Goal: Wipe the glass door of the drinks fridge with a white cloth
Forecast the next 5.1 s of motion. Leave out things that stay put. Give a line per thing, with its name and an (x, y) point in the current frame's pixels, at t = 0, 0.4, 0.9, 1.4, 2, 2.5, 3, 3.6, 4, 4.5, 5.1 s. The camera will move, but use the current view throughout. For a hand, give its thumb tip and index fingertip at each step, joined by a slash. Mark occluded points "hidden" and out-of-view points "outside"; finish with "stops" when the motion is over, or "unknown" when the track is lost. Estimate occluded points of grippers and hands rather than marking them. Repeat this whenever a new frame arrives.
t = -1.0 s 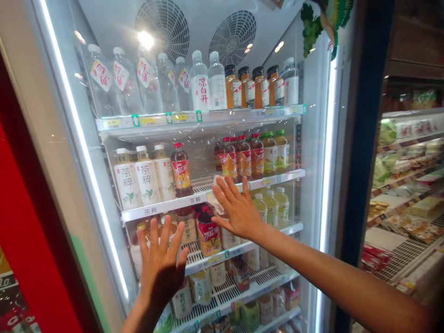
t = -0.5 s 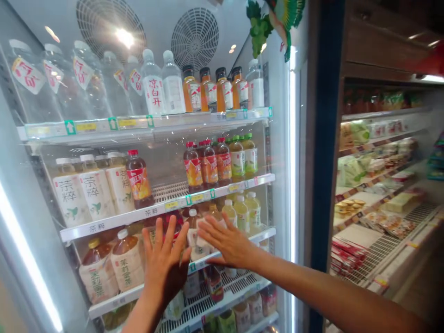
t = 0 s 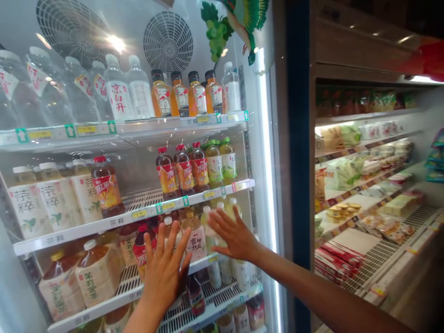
white cloth: (212, 228) (184, 244) (142, 237) (125, 244) (123, 292) (212, 224) (248, 202) (214, 254) (149, 281) (71, 283) (101, 303)
left hand: (190, 251)/(189, 229) (157, 276)/(155, 252) (97, 304)/(86, 286) (67, 322)/(40, 307) (87, 308)/(63, 291) (166, 270)/(162, 251) (198, 258)/(196, 239) (159, 274)/(156, 254) (106, 304)/(98, 285) (57, 331)/(41, 312) (89, 307)/(70, 293)
right hand: (210, 241)/(207, 217) (174, 265)/(173, 234) (138, 259)/(142, 236) (109, 272)/(121, 248) (125, 280)/(133, 257) (199, 240)/(214, 219) (237, 222)/(253, 203) (205, 255)/(218, 230) (144, 277)/(155, 250) (78, 288)/(66, 267) (108, 306)/(106, 270)

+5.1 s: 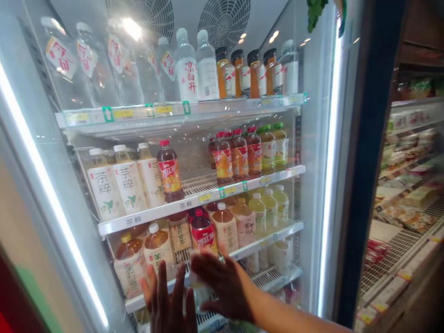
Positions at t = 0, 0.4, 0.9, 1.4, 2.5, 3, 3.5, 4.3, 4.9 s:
white cloth: (201, 282) (272, 247) (307, 237) (265, 186) (152, 225) (230, 159) (305, 150) (287, 159) (174, 156)
left hand: (181, 287)/(181, 271) (238, 257)/(254, 237) (259, 250)/(281, 230) (226, 228)/(237, 202) (134, 240)/(115, 210) (201, 212)/(195, 178) (285, 191)/(294, 159) (259, 194)/(267, 164) (151, 224)/(143, 192)
right hand: (205, 286)/(198, 251) (271, 257)/(269, 227) (299, 242)/(299, 215) (269, 211)/(257, 181) (166, 243)/(130, 209) (232, 203)/(219, 166) (299, 184)/(302, 145) (285, 181)/(291, 135) (170, 212)/(156, 156)

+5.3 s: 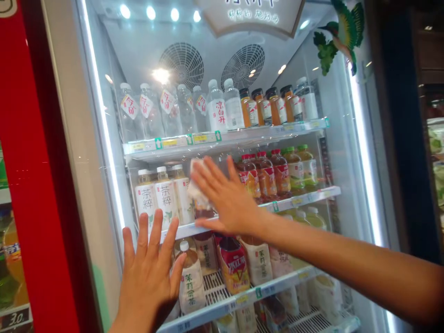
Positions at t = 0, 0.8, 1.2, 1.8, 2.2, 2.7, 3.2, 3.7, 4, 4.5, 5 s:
white cloth: (199, 188) (331, 252) (365, 243) (358, 240) (322, 255) (259, 316) (272, 288) (310, 269) (347, 243) (368, 234) (243, 252)
left hand: (182, 251)/(176, 220) (308, 276)/(315, 250) (349, 278)/(354, 252) (317, 280)/(327, 256) (265, 302)/(271, 278) (208, 329)/(201, 304) (204, 325)/(198, 302) (272, 311)/(271, 286) (306, 297)/(310, 271) (317, 299)/(326, 271) (300, 300)/(300, 271)
right hand: (195, 238)/(187, 189) (308, 252)/(325, 223) (343, 247)/(362, 221) (338, 250)/(363, 227) (296, 264)/(321, 239) (242, 307)/(261, 283) (255, 307)/(276, 288) (295, 286)/(317, 262) (333, 269)/(355, 246) (347, 247)/(370, 223) (255, 280)/(241, 258)

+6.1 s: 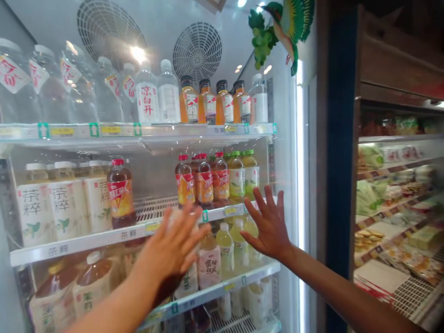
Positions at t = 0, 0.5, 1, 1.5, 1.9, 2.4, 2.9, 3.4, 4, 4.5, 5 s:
white cloth: (185, 220) (221, 194) (196, 245) (245, 316) (245, 325) (200, 314) (148, 273) outside (39, 287) (97, 267) (162, 199)
left hand: (188, 245)/(200, 216) (231, 223)/(245, 195) (205, 261)/(211, 235) (237, 299)/(247, 276) (239, 320)/(258, 297) (206, 332)/(218, 303) (172, 301)/(169, 276) (108, 332)/(90, 313) (70, 313)/(40, 291) (104, 281)/(101, 250) (160, 252)/(182, 226)
right hand: (239, 229)/(246, 201) (252, 221)/(270, 200) (253, 234)/(267, 215) (264, 279)/(282, 259) (266, 280)/(275, 265) (238, 315)/(240, 301) unknown

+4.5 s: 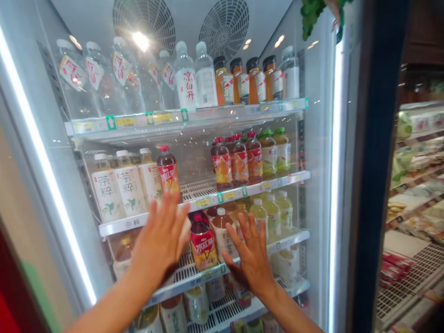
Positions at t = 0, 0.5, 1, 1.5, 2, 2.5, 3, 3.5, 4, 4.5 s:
white cloth: (180, 227) (227, 169) (272, 113) (291, 150) (241, 139) (195, 180) (177, 175) (160, 169) (229, 153) (323, 115)
left hand: (183, 239)/(187, 212) (230, 212)/(251, 188) (280, 149)/(292, 118) (288, 148)/(305, 126) (253, 173)/(276, 146) (202, 198)/(217, 170) (184, 198)/(181, 161) (150, 209)/(124, 170) (200, 186)/(196, 148) (279, 165)/(294, 129)
right hand: (226, 242)/(229, 222) (273, 181)/(279, 152) (303, 148)/(320, 118) (306, 147)/(331, 115) (304, 149)/(325, 119) (244, 181)/(240, 153) (168, 221)/(156, 178) (160, 236)/(140, 189) (235, 203)/(224, 163) (293, 176)/(311, 132)

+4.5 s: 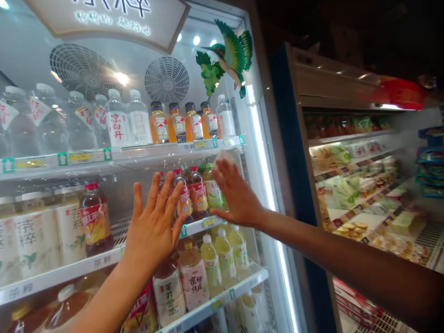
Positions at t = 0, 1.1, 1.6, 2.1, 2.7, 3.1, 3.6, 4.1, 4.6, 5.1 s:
white cloth: (225, 165) (153, 149) outside (48, 201) (172, 242) (232, 203) (237, 194) (181, 289) (116, 273) (127, 320)
left hand: (187, 216)/(184, 183) (103, 235)/(93, 199) outside outside (138, 264)/(129, 226) (211, 243)/(207, 211) (203, 273)/(200, 242) outside/(133, 306) outside outside
right hand: (210, 224)/(212, 182) (150, 218)/(134, 173) (24, 311)/outside (49, 301)/(15, 249) (194, 276)/(165, 239) (238, 250)/(225, 214) (229, 248)/(230, 207) outside/(160, 289) outside/(83, 309) outside/(100, 329)

